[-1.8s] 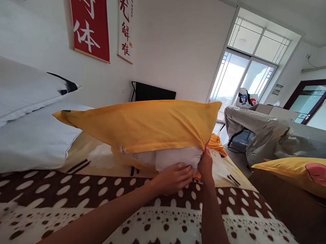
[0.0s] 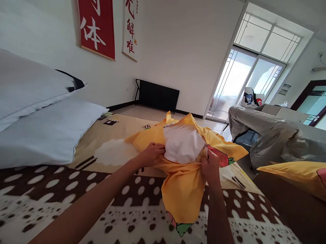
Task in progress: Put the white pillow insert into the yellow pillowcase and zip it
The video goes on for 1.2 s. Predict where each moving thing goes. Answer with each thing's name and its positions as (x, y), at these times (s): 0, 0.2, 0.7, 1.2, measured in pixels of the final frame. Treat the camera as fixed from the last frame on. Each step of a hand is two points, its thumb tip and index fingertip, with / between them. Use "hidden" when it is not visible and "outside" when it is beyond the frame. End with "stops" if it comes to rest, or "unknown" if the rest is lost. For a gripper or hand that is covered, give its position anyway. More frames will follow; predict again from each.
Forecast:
yellow pillowcase: (183, 169) (184, 170) (187, 175) (189, 132)
white pillow insert: (182, 144) (182, 143) (182, 141) (174, 142)
left hand: (159, 156)/(164, 156) (160, 158)/(162, 158) (169, 170)/(177, 169) (186, 177)/(188, 176)
right hand: (204, 158)/(204, 160) (205, 157)/(205, 160) (205, 163)/(204, 166) (204, 161)/(205, 168)

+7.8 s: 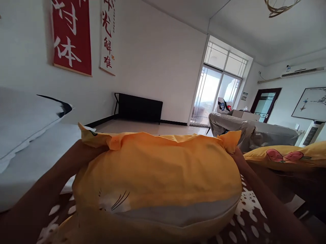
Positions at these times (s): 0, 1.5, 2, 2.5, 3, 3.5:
yellow pillowcase: (158, 180) (161, 163) (160, 172) (160, 179) (166, 167) (167, 166)
white pillow insert: (173, 213) (172, 183) (168, 166) (166, 157) (170, 145) hidden
right hand: (221, 152)/(224, 152) (222, 136)/(220, 140) unknown

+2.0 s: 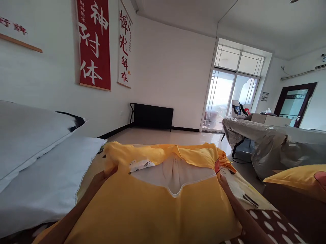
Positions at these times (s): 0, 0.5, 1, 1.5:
yellow pillowcase: (158, 204) (161, 209) (164, 203) (165, 200)
white pillow insert: (169, 196) (170, 177) (171, 167) hidden

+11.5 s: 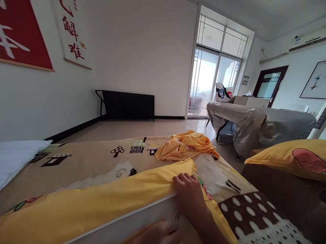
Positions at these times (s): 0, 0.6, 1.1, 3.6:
yellow pillowcase: (122, 203) (107, 220) (123, 211) (111, 213)
white pillow insert: (130, 225) outside outside outside
left hand: outside (184, 230)/(194, 197) (194, 206)/(196, 191) (197, 186)/(197, 170)
right hand: (179, 187)/(174, 187) (185, 181)/(179, 173) (196, 182)/(185, 169) (201, 177)/(193, 169)

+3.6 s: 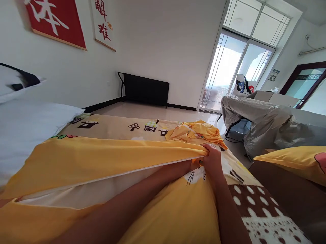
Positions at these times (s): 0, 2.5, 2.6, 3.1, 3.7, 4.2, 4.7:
yellow pillowcase: (127, 166) (125, 170) (127, 168) (128, 167) (123, 170) (124, 169) (121, 171)
white pillow insert: (97, 192) (93, 196) (95, 194) (97, 193) (92, 196) stops
left hand: (202, 163)/(204, 150) (196, 164)/(197, 163) (197, 173)/(194, 180) (195, 170)/(201, 160) (192, 163)/(194, 157) (192, 165)/(197, 157) (195, 166)/(200, 156)
right hand: (206, 157)/(199, 149) (200, 158)/(196, 151) (200, 158)/(197, 152) (197, 154)/(202, 148) (199, 158)/(196, 146) (201, 158)/(194, 149) (199, 158)/(194, 154)

